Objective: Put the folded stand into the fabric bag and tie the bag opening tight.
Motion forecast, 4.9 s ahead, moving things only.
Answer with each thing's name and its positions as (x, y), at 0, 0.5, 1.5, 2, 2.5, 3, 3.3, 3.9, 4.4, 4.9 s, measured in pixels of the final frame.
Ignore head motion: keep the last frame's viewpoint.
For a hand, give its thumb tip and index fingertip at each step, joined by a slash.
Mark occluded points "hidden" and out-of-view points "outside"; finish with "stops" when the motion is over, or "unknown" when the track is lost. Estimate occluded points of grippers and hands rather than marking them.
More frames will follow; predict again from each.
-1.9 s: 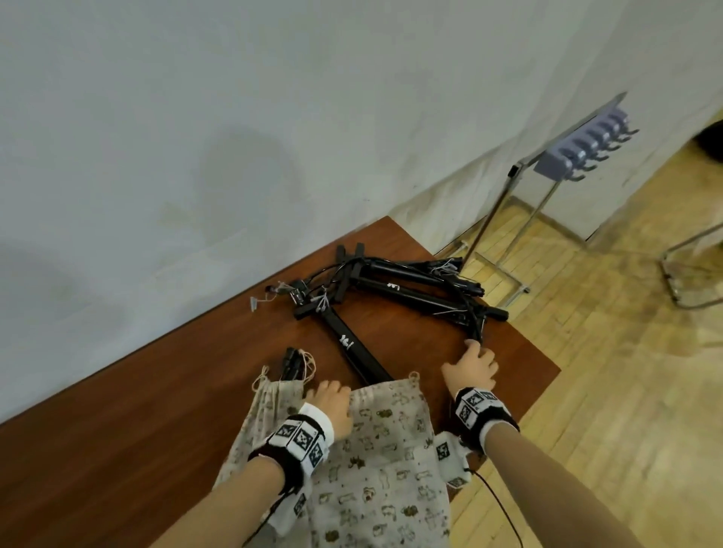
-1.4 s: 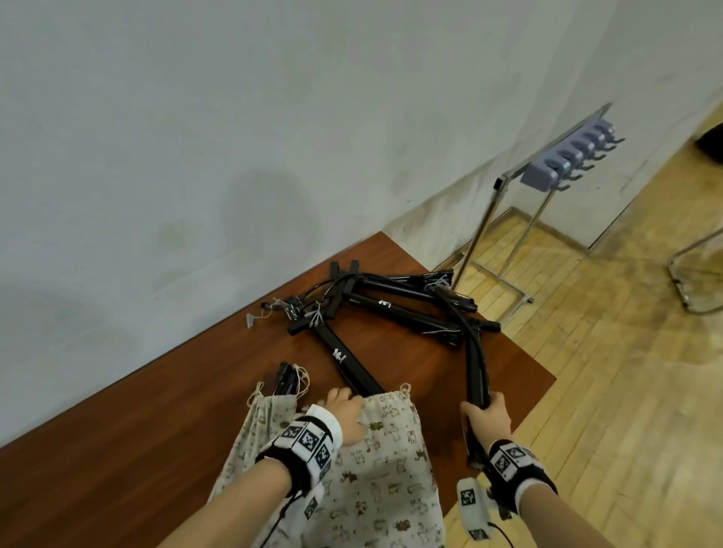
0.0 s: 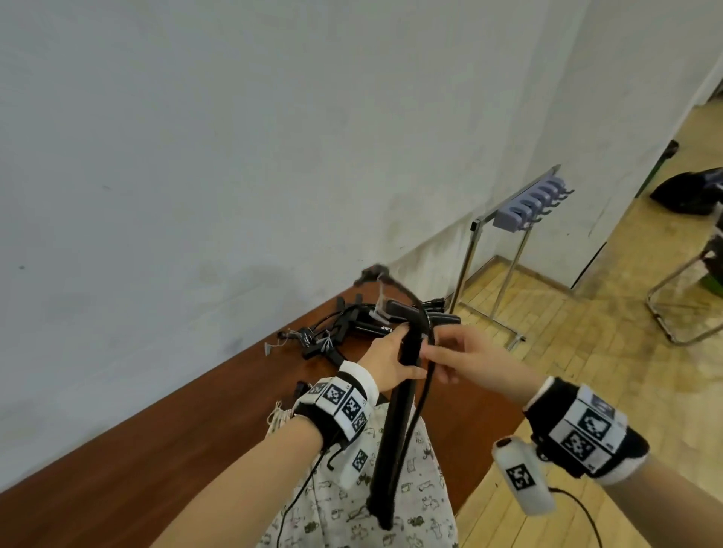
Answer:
black folded stand (pump-like, T-handle): (398, 416) (401, 415) (392, 424) (404, 402) (446, 376) (441, 374) (446, 371) (440, 400) (447, 486) (457, 502)
cream patterned drawstring bag: (390, 486) (390, 486) (390, 486) (390, 486) (390, 486) (373, 476) (374, 476) (383, 381) (385, 385) (373, 377)
left hand: (428, 373)/(421, 332) (434, 376)/(435, 330) (421, 334)/(426, 337) (400, 300)/(406, 304) (337, 387)/(339, 392) (326, 424)/(325, 431) (323, 442)/(319, 444) (373, 360)/(385, 333) (361, 407)/(370, 338) (415, 437)/(409, 393)
right hand: (420, 348)/(423, 360) (439, 302)/(437, 299) (418, 314)/(440, 277) (388, 369)/(405, 314) (441, 331)/(447, 326) (446, 329)/(451, 332) (445, 314)/(440, 318) (410, 331)/(385, 344) (382, 451)/(392, 470) (387, 383)/(383, 401)

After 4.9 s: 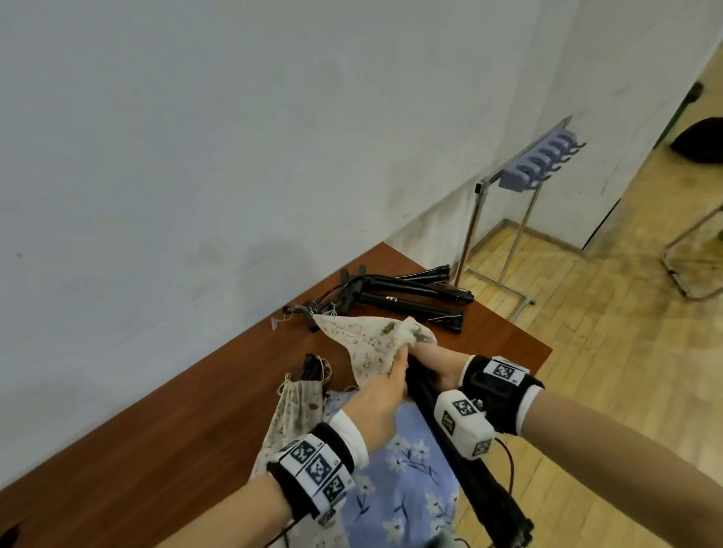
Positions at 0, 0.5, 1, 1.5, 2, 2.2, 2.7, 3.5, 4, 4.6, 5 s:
black folded stand (pump-like, T-handle): (461, 461) (431, 405) (396, 406) (388, 329) (358, 327) (362, 330) (361, 324) (378, 313) (383, 304) (383, 306) (393, 319)
cream patterned drawstring bag: (373, 345) (385, 327) (372, 344) (368, 359) (380, 376) (386, 377) (381, 366) (386, 361) (393, 367) (384, 363) (370, 365)
left hand: (420, 401)/(412, 359) (370, 359)/(364, 301) (371, 372)/(353, 308) (388, 389)/(354, 319) (377, 366)/(342, 304) (379, 368)/(344, 305) (358, 337)/(350, 305) (397, 326)/(382, 309) (399, 321)/(384, 304) (401, 328)/(386, 302) (367, 328)/(361, 324)
right hand: (390, 351)/(387, 369) (409, 308)/(394, 317) (391, 356)/(379, 368) (391, 310)/(384, 311) (393, 334)/(394, 332) (410, 347)/(419, 356) (434, 314)/(420, 311) (428, 263)/(418, 257) (441, 338)/(434, 315) (418, 265)/(403, 260) (369, 295)/(371, 295)

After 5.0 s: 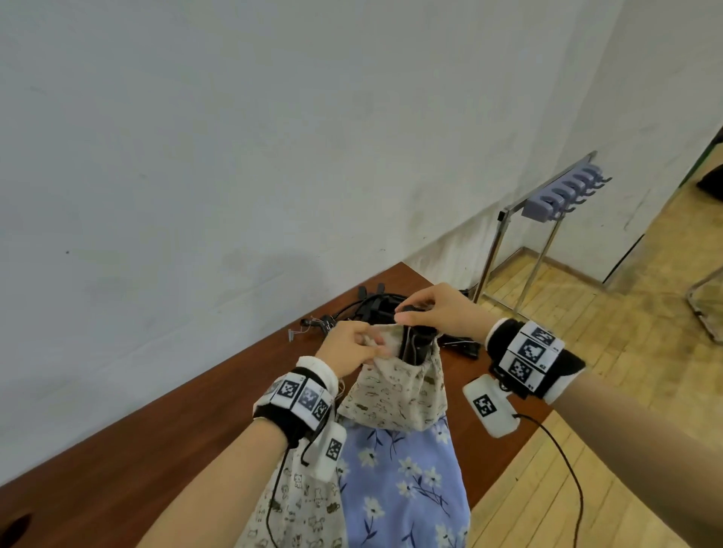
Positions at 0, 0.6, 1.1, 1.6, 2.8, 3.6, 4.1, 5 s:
black folded stand (pump-like, T-handle): (416, 341) (408, 339) (403, 330) (399, 341) hidden (476, 285) (440, 363) (424, 359)
cream patterned drawstring bag: (395, 386) (393, 392) (387, 376) (392, 387) (396, 367) (482, 392) (497, 421) (467, 381)
blue floral drawstring bag: (404, 486) (404, 486) (404, 486) (404, 486) (404, 486) (404, 486) (406, 470) (396, 436)
left hand: (387, 348)/(382, 344) (342, 356)/(338, 350) (363, 287)/(362, 270) (386, 314)/(396, 282) (394, 287)/(401, 288) (478, 233)/(474, 215) (364, 409)/(356, 414) (359, 401)/(350, 411)
right hand: (394, 316)/(395, 316) (389, 308)/(388, 312) (377, 307)/(380, 315) (380, 310)/(386, 315) (419, 284)/(392, 255) (467, 370)/(463, 358) (485, 418)/(496, 406) (376, 388)/(381, 354)

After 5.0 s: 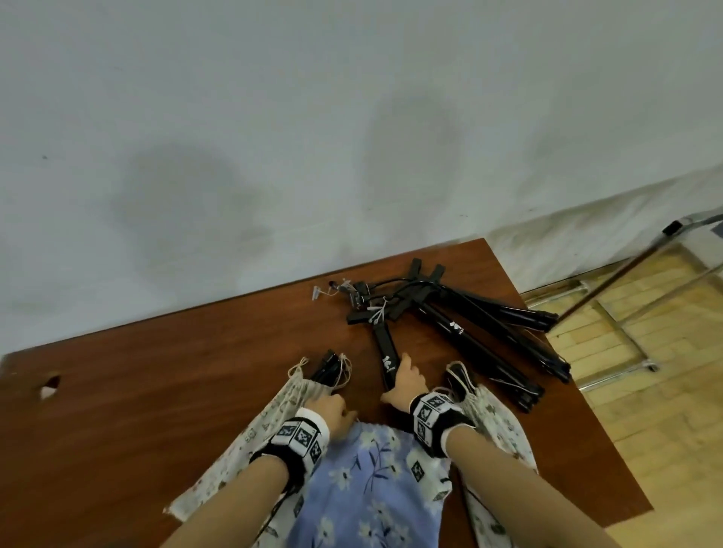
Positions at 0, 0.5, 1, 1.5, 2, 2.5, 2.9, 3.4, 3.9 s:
black folded stand with white logo: (389, 362) (393, 378) (406, 408) (412, 460) (418, 482) (432, 490) (449, 528) (502, 493) (474, 459)
blue floral drawstring bag: (371, 488) (364, 496) (367, 508) stops
left hand: (353, 411)/(336, 423) (335, 442)/(326, 429) (333, 409)/(343, 387) (378, 376)/(369, 364) (383, 360)/(369, 355) (397, 391)/(376, 372) (372, 327)/(366, 320) (410, 317)/(410, 333) (447, 376)/(408, 402)
right hand: (382, 398)/(406, 357) (390, 400)/(395, 389) (409, 435)/(410, 418) (426, 496)/(424, 458) (433, 522)/(432, 472) (457, 521)/(441, 482) outside/(459, 531) (517, 525)/(515, 483) (461, 456)/(474, 424)

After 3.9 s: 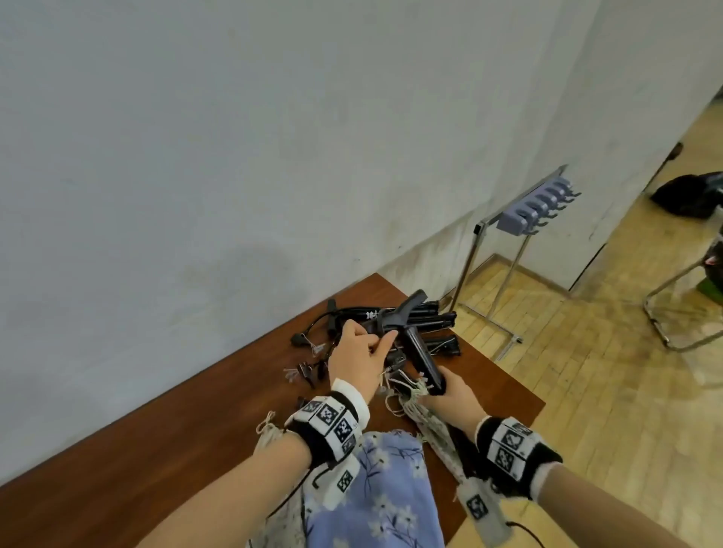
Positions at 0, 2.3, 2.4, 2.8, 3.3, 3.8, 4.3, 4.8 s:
black folded stand with white logo: (427, 367) (492, 400) (491, 408) (400, 436) (419, 514) outside outside outside
blue floral drawstring bag: (382, 495) hidden (383, 531) (386, 544) outside outside outside outside
right hand: (422, 399)/(421, 374) (464, 366)/(459, 363) (456, 386)/(449, 378) (393, 458)/(383, 430) (365, 500)/(359, 504) outside (409, 524)/outside (409, 490)/(427, 529)

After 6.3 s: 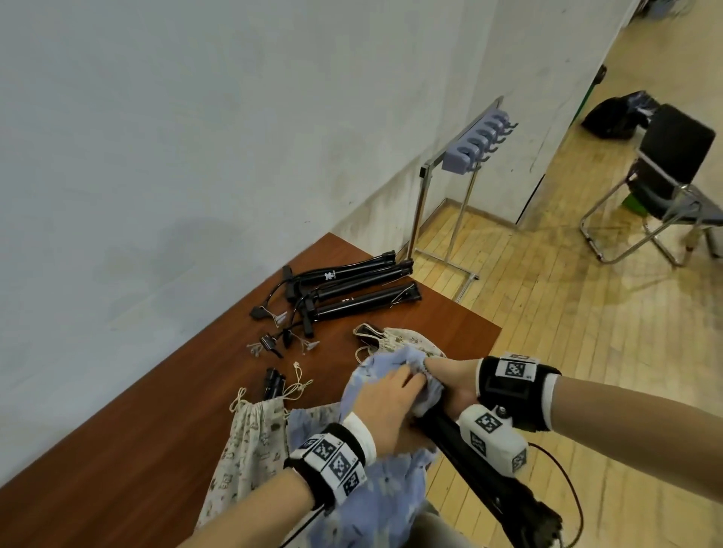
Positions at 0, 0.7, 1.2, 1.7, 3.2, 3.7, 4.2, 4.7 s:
black folded stand with white logo: (474, 469) (352, 338) (319, 326) (347, 336) (334, 366) (350, 357) (358, 338) (384, 340)
blue floral drawstring bag: (382, 452) (367, 439) (352, 436) (338, 387) (344, 418) (353, 416) (357, 409) (367, 409)
left hand: (431, 436)/(422, 387) (377, 362)/(366, 352) (352, 346)/(342, 338) (338, 352)/(342, 354) (352, 341)/(343, 327) (357, 348)/(347, 327) (370, 320)/(341, 287) (398, 320)/(359, 278)
right hand: (407, 369)/(403, 397) (424, 368)/(410, 359) (386, 394)/(384, 378) (381, 329)/(365, 334) (370, 373)/(386, 378) (406, 341)/(394, 338) (407, 353)/(395, 330) (425, 364)/(423, 352)

